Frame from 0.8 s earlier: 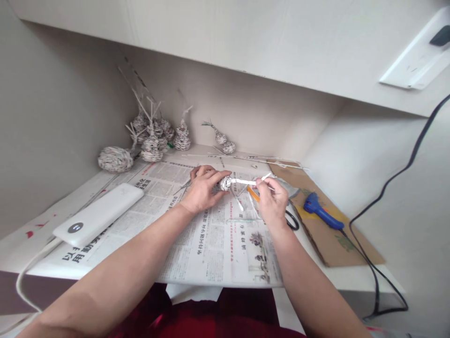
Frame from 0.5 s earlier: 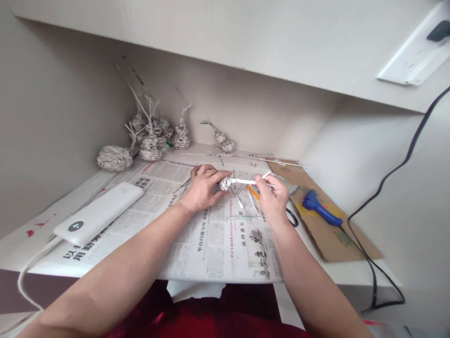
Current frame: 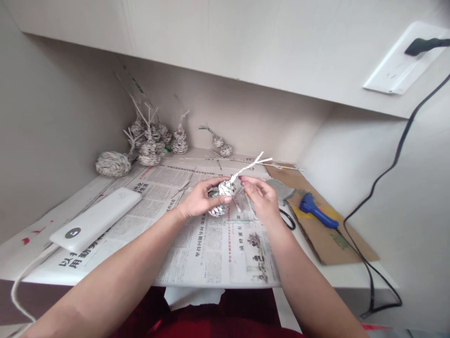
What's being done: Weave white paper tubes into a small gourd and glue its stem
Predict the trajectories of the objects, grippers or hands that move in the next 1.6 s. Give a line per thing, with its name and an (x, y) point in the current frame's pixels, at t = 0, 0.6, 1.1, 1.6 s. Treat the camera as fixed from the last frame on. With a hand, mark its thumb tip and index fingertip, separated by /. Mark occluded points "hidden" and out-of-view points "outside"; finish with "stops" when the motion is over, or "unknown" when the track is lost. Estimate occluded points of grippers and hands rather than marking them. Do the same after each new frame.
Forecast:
small woven paper gourd: (223, 196) (230, 204) (216, 186) hidden
left hand: (232, 199)/(232, 179) (237, 209)/(242, 189) (226, 188)/(219, 176) unknown
right hand: (245, 183)/(242, 179) (241, 185)/(243, 191) (243, 183)/(241, 183) (230, 196)/(231, 203)

